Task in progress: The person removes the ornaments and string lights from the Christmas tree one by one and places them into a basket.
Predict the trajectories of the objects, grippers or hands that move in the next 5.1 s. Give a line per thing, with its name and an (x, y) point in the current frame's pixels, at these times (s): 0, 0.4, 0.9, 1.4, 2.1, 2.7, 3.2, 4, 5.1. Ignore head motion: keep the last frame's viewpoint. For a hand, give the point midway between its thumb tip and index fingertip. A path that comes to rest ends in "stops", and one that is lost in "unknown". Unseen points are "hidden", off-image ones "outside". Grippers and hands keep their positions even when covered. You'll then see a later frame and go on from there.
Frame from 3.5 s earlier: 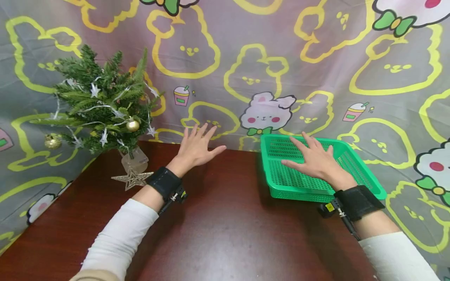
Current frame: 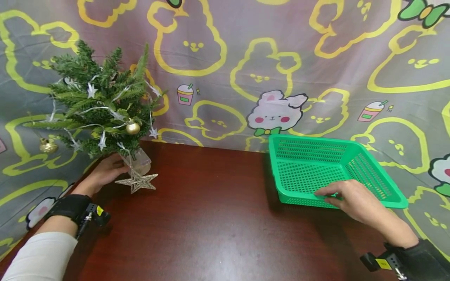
small Christmas tree: (105, 105) (105, 106) (107, 107) (116, 109) (139, 114) (159, 116) (174, 117) (204, 119) (227, 121)
smooth gold ball ornament: (132, 128) (133, 128) (135, 128) (145, 131) (168, 138) (187, 142) (202, 144) (234, 149) (258, 155)
gold glitter star ornament: (138, 182) (137, 182) (140, 181) (147, 185) (163, 192) (178, 194) (188, 195) (211, 198) (231, 201)
left hand: (129, 159) (131, 162) (133, 163) (139, 165) (154, 168) (167, 170) (178, 168) (204, 172) (220, 173)

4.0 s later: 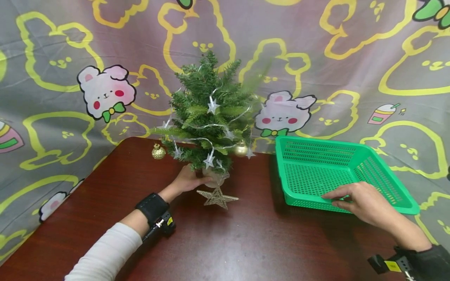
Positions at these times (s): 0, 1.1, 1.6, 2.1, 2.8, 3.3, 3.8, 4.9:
small Christmas tree: (212, 119) (234, 122) (239, 123) stops
smooth gold ball ornament: (240, 150) (264, 156) stops
gold glitter star ornament: (217, 197) (236, 201) stops
left hand: (210, 172) (226, 173) (229, 174) (230, 175) (203, 162) (176, 135) (170, 116) (205, 91)
right hand: (328, 203) (329, 203) (328, 204) (328, 204) (327, 204) (311, 192) (293, 179) (272, 158)

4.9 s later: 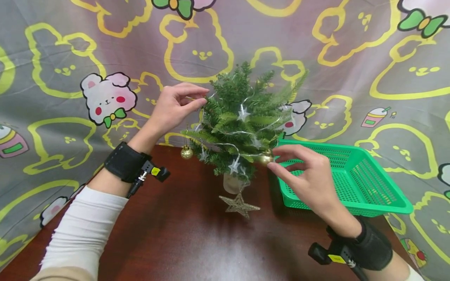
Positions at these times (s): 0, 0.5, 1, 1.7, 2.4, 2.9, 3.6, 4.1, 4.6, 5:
right hand: (271, 159) (266, 154) (265, 152) (264, 150) (267, 147) (268, 145) (269, 142) (272, 140) stops

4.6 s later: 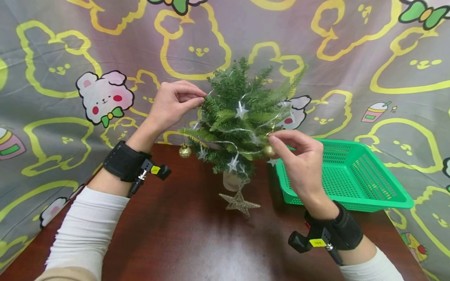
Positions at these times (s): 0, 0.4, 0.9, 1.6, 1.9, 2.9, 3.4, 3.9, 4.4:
smooth gold ball ornament: (269, 151) (272, 151) (282, 153) (303, 163) (307, 164) (316, 169) (317, 170) (317, 173) (317, 176)
right hand: (271, 137) (274, 138) (282, 142) (302, 152) (307, 152) (316, 159) (316, 162) (316, 165) (315, 169)

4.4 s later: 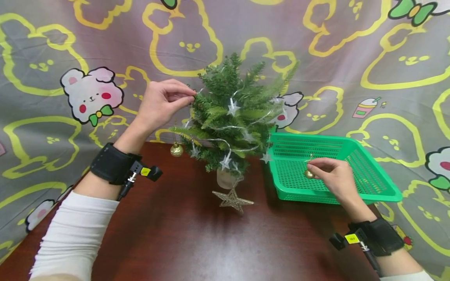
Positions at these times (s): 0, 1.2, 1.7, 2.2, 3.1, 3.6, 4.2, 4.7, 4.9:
smooth gold ball ornament: (309, 173) (306, 185) (306, 188) hidden hidden hidden hidden hidden hidden
right hand: (308, 166) (301, 178) (299, 185) (301, 188) (295, 170) (282, 167) (262, 178) (245, 183) (240, 185)

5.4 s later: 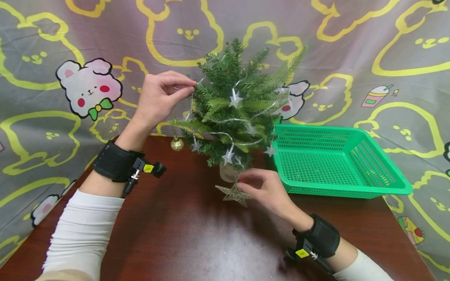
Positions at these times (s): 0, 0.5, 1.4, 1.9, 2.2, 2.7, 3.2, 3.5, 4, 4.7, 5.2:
gold glitter star ornament: (235, 193) (235, 192) (236, 195) (237, 194) (241, 200) stops
right hand: (236, 183) (234, 180) (236, 178) (235, 179) (237, 178) stops

